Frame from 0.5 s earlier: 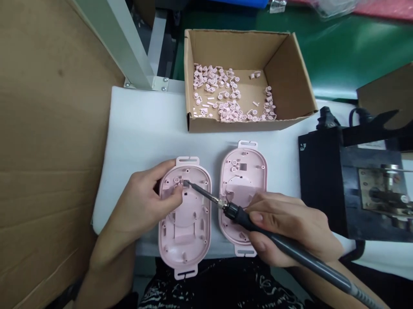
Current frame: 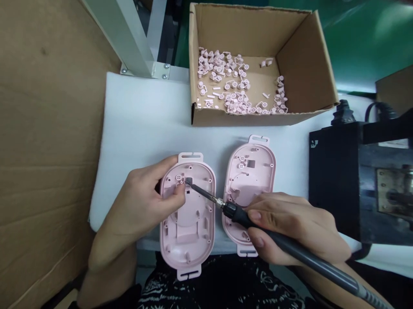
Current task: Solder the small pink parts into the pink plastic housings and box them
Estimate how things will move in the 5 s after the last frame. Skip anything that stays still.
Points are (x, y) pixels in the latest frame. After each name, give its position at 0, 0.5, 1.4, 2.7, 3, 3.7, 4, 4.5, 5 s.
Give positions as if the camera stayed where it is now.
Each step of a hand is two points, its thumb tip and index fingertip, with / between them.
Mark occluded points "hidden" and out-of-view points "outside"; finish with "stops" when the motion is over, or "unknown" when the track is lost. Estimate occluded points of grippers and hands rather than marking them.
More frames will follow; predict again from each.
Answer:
pink plastic housing: (188, 215) (188, 215) (188, 215) (187, 214) (176, 176) stops
soldering iron: (274, 235) (273, 235) (274, 234) hidden (369, 246) (342, 238) (338, 232) stops
left hand: (181, 184)/(187, 159) (181, 184)/(190, 160) (180, 184)/(188, 162) (179, 182)/(187, 160) (185, 164)/(182, 131) (237, 185)/(244, 163) stops

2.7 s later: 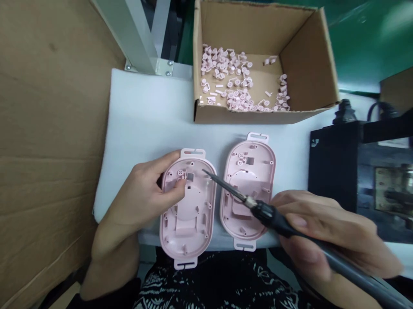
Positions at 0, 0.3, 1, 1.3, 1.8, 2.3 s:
pink plastic housing: (188, 208) (177, 171) stops
soldering iron: hidden (373, 241) (345, 229) (340, 223) stops
left hand: (180, 178)/(188, 156) (186, 159)/(183, 127) (236, 181)/(244, 161) stops

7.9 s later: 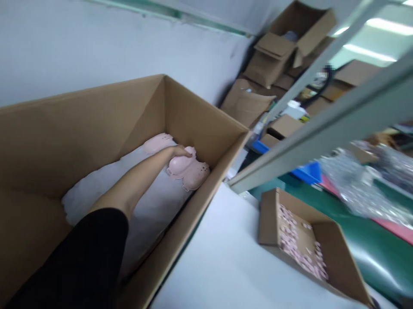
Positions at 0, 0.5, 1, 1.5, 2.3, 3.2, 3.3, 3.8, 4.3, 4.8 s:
pink plastic housing: (181, 163) (192, 185) (211, 220) (248, 289) outside outside outside outside outside (229, 294)
small pink plastic part: hidden hidden hidden hidden hidden (242, 295) (245, 301) (242, 300) (232, 248) (232, 248)

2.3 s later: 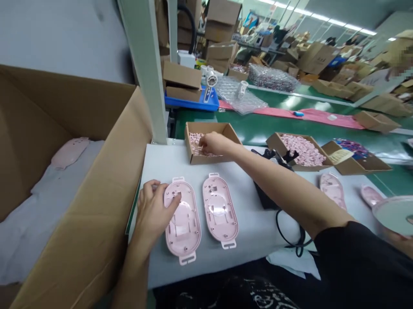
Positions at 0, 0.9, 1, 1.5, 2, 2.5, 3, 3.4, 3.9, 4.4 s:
pink plastic housing: (182, 219) (190, 228) (190, 228) (191, 233) (186, 228) (177, 211) (175, 203) stops
pink plastic housing: (220, 209) (220, 209) (220, 209) (220, 209) (220, 209) (220, 209) (220, 209) (227, 210) (237, 220) (235, 227)
small pink plastic part: hidden (185, 205) (186, 206) (187, 208) (170, 187) stops
small pink plastic part: hidden hidden hidden hidden hidden hidden hidden hidden (249, 215) (229, 215)
left hand: (175, 196)/(168, 188) (182, 210)/(181, 197) (183, 210)/(181, 199) (184, 210)/(186, 202) (180, 202)/(180, 192) (171, 185)/(167, 176) (212, 193)/(207, 182) (217, 196)/(215, 182) (236, 212)/(226, 195) (234, 220)/(228, 202)
right hand: (199, 150)/(202, 149) (187, 204)/(186, 204) (189, 202)/(188, 198) (191, 202)/(181, 193) (226, 160)/(217, 153) (207, 141)/(209, 138) (209, 149)/(212, 146) (215, 152)/(215, 150) (259, 211)/(260, 217) (238, 213)/(240, 221)

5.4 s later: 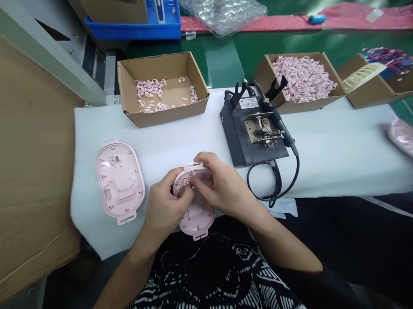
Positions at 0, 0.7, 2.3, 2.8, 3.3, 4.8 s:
pink plastic housing: (195, 202) (196, 202) (197, 196) (198, 193) stops
soldering iron: (279, 123) (279, 123) hidden (273, 190) (266, 187) (265, 186)
small pink plastic part: (188, 181) (191, 177) (192, 172) stops
left hand: (189, 185)/(192, 176) (192, 182)/(195, 169) (191, 176)/(189, 167) (193, 177)/(191, 165) (195, 177)/(195, 165) (195, 177)/(196, 166)

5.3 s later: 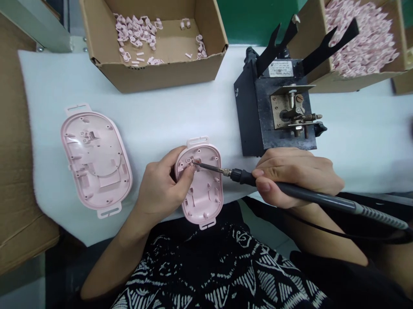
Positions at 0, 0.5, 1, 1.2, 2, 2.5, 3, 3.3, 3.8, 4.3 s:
pink plastic housing: (97, 160) (97, 160) (97, 160) (97, 160) (97, 160) (97, 160) (112, 185) (119, 185) (121, 183) (123, 184)
pink plastic housing: (199, 183) (199, 183) (200, 183) (199, 184) (199, 184) (204, 175) stops
soldering iron: (289, 189) (287, 189) (287, 190) (287, 189) (287, 191) (262, 181) (232, 169) (180, 168) (177, 164) (174, 167)
left hand: (195, 167)/(195, 153) (195, 168)/(196, 153) (195, 167)/(196, 153) (195, 168)/(196, 152) (194, 169)/(197, 154) (169, 151)/(144, 112) (114, 154)/(101, 134) (123, 157)/(123, 140) (121, 158)/(125, 140) (123, 160)/(127, 140)

